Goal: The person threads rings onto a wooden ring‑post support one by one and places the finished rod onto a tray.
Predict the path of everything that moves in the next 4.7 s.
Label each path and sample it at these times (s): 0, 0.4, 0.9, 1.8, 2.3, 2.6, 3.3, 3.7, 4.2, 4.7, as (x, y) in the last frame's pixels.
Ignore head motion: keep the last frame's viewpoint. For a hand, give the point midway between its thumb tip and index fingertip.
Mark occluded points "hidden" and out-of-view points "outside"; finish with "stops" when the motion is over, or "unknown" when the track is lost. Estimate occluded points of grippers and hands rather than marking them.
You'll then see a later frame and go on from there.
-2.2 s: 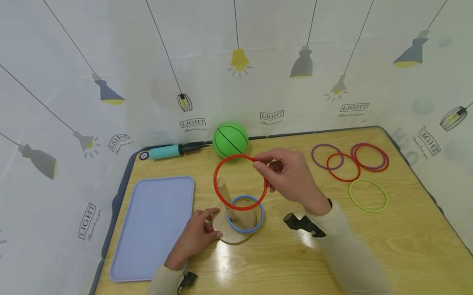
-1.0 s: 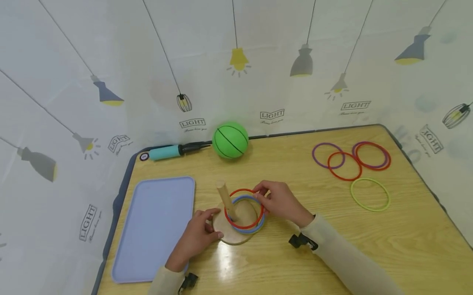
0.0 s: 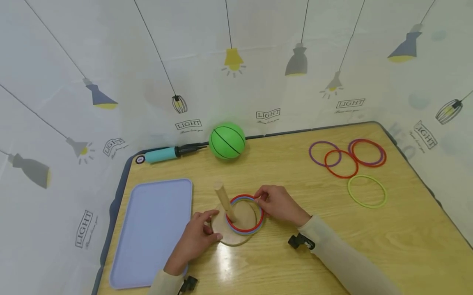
yellow-green plastic ring: (367, 191) (367, 191) (367, 191) (367, 191) (367, 191) (364, 197) (338, 190) (322, 180) (300, 173) (269, 172)
right hand: (255, 198) (261, 190) (289, 178) (344, 167) (353, 170) (353, 177) (341, 175) (328, 170) (309, 162) (285, 156)

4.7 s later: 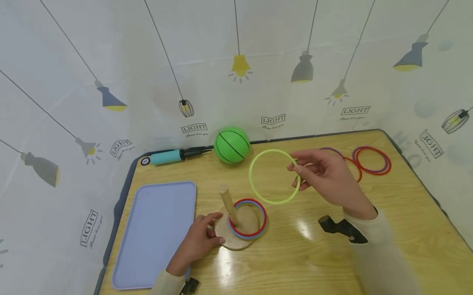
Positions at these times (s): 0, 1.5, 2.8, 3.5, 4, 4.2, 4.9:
yellow-green plastic ring: (275, 177) (241, 213) (248, 217) stops
right hand: (291, 162) (252, 196) (268, 195) (300, 178) (320, 164) (328, 159) (334, 162)

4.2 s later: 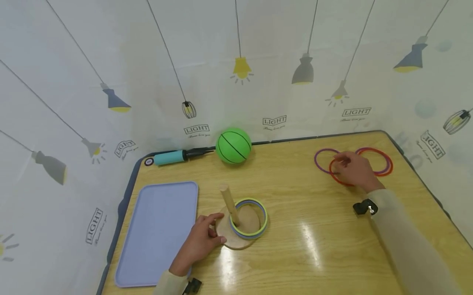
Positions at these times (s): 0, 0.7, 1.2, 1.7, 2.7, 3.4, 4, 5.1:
red plastic ring: (346, 171) (348, 179) (332, 178) (319, 176) (275, 180) (239, 196) (247, 209) (249, 216)
right hand: (329, 160) (336, 163) (335, 165) (326, 167) (287, 165) (251, 178) (256, 192) (271, 193)

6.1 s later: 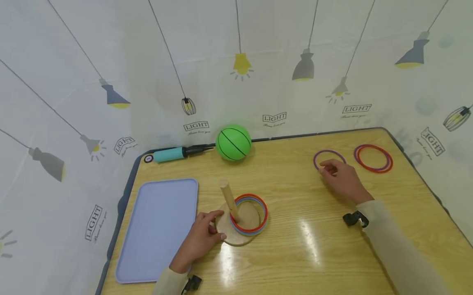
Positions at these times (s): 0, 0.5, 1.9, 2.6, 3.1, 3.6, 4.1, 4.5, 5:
purple plastic ring: (330, 162) (330, 162) (325, 166) (309, 156) (295, 152) (271, 157) (240, 174) (233, 186) (237, 192)
right hand: (316, 166) (329, 160) (333, 162) (320, 151) (307, 145) (288, 147) (259, 160) (250, 171) (251, 179)

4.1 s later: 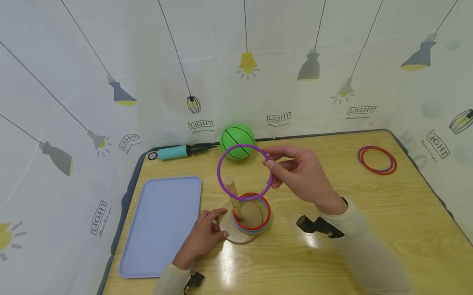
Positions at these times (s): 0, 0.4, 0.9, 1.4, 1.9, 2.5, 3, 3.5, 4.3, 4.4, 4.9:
purple plastic ring: (245, 172) (238, 184) (241, 191) (247, 206) (251, 210) stops
right hand: (264, 159) (254, 170) (255, 177) (258, 191) (262, 195) (263, 197) (274, 192) (294, 181) (337, 163) (341, 161) (367, 156)

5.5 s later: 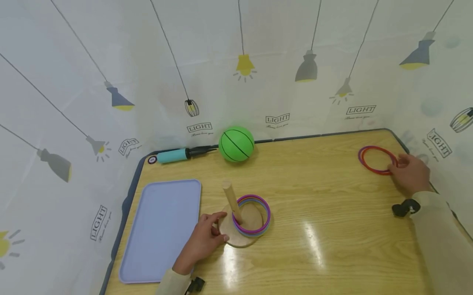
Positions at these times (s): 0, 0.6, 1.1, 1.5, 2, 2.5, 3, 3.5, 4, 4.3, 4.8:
red plastic ring: (379, 161) (375, 165) (367, 161) (356, 157) (336, 157) (308, 158) (279, 161) (237, 177) (239, 193) (241, 201) (248, 209)
right hand: (387, 158) (385, 162) (375, 160) (366, 155) (348, 152) (323, 149) (298, 151) (258, 165) (254, 179) (255, 187) (259, 196)

